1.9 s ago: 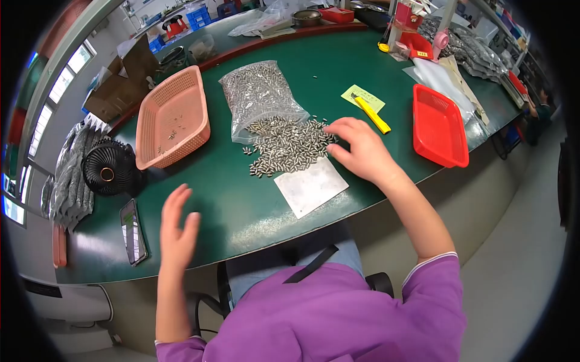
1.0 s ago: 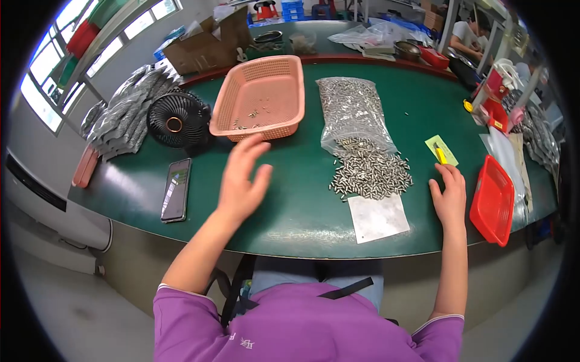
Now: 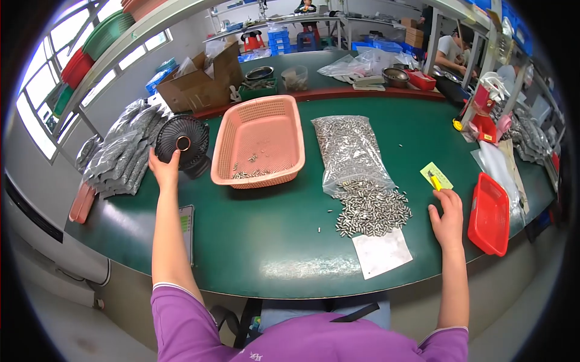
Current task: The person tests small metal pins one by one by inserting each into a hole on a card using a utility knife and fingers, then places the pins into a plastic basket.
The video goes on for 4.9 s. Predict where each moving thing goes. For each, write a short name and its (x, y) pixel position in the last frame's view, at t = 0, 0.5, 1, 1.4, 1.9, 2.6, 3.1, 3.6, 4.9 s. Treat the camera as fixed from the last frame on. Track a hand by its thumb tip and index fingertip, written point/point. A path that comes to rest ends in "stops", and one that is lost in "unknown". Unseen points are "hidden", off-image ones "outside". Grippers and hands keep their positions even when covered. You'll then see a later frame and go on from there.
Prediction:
red plastic basket: (489, 214) (489, 214) (489, 214) (489, 214) (489, 214) (489, 214) (489, 214) (489, 214) (495, 169)
left hand: (176, 150)/(150, 149) (277, 305)/(273, 271) (254, 285)/(270, 272) (251, 281)/(265, 273) (249, 284)/(270, 272) (254, 289)/(271, 275) (254, 289)/(271, 275) (199, 235)/(200, 219) (270, 236)/(271, 234)
right hand: (434, 208)/(438, 193) (436, 291)/(432, 290) (483, 245)/(479, 236) (483, 243)/(479, 234) (480, 239)/(478, 233) (484, 239)/(479, 231) (485, 239)/(480, 233) (485, 242)/(480, 235) (488, 208)/(491, 198)

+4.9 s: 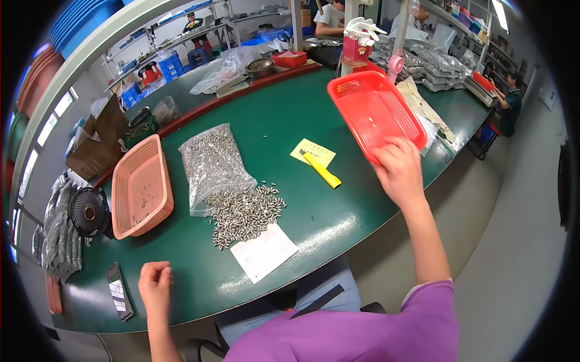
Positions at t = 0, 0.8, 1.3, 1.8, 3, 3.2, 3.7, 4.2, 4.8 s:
yellow utility knife: (322, 169) (317, 166) (320, 269) (282, 275) (269, 276) (269, 276) (268, 275) (345, 232) (356, 302)
red plastic basket: (376, 116) (350, 117) stops
small metal pin: hidden hidden hidden hidden (255, 270) (255, 270) (255, 270) (238, 274) (227, 269)
left hand: (166, 268)/(166, 267) (230, 277)/(226, 273) (250, 272)/(246, 268) (251, 274)/(250, 268) (250, 274)/(249, 270) (250, 275)/(249, 271) (251, 274)/(249, 271) (236, 278)/(234, 272) (227, 272)/(224, 268)
right hand: (376, 162)/(374, 151) (326, 177)/(326, 165) (326, 283)/(324, 269) (303, 293)/(285, 269) (300, 298)/(273, 274) (293, 301)/(273, 272) (295, 300)/(273, 272) (341, 246)/(329, 255) outside/(350, 357)

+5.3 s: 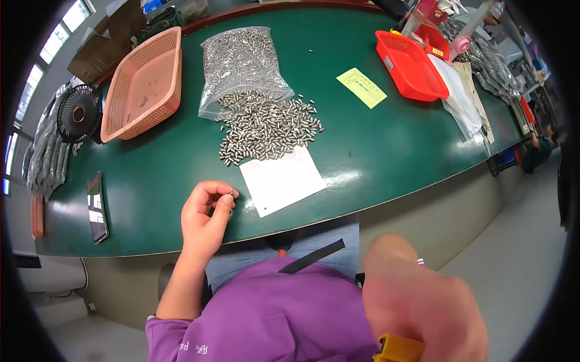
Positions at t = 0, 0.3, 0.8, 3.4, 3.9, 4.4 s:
yellow utility knife: (399, 349) (416, 348) (422, 343) (392, 135) (390, 135) (410, 152)

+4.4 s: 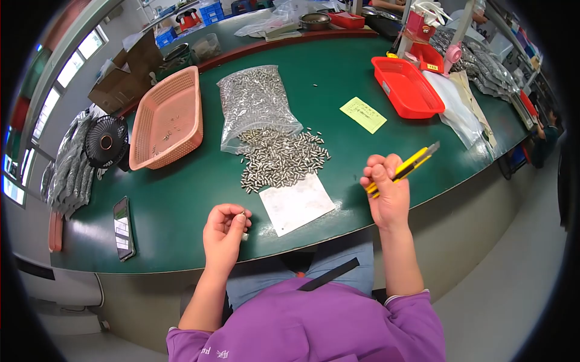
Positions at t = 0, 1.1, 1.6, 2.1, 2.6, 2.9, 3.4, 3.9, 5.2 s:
yellow utility knife: (404, 168) (309, 241) (290, 228) (290, 229) (289, 229) (290, 228) (344, 211) (377, 158) (376, 158)
small metal pin: (244, 213) (280, 227) (282, 227) (282, 227) (283, 227) (283, 226) hidden hidden hidden
left hand: (241, 215)/(240, 210) (275, 231)/(274, 224) (276, 232)/(274, 227) (276, 230)/(274, 227) (277, 230)/(275, 227) (277, 229)/(275, 227) (266, 223)/(263, 219) (223, 186)/(225, 179) unknown
right hand: (377, 166)/(388, 174) (320, 259)/(311, 229) (312, 261)/(301, 229) (309, 262)/(299, 228) (312, 263)/(299, 228) (311, 262)/(300, 227) (344, 220)/(337, 186) (378, 172)/(380, 144) (378, 171)/(379, 145)

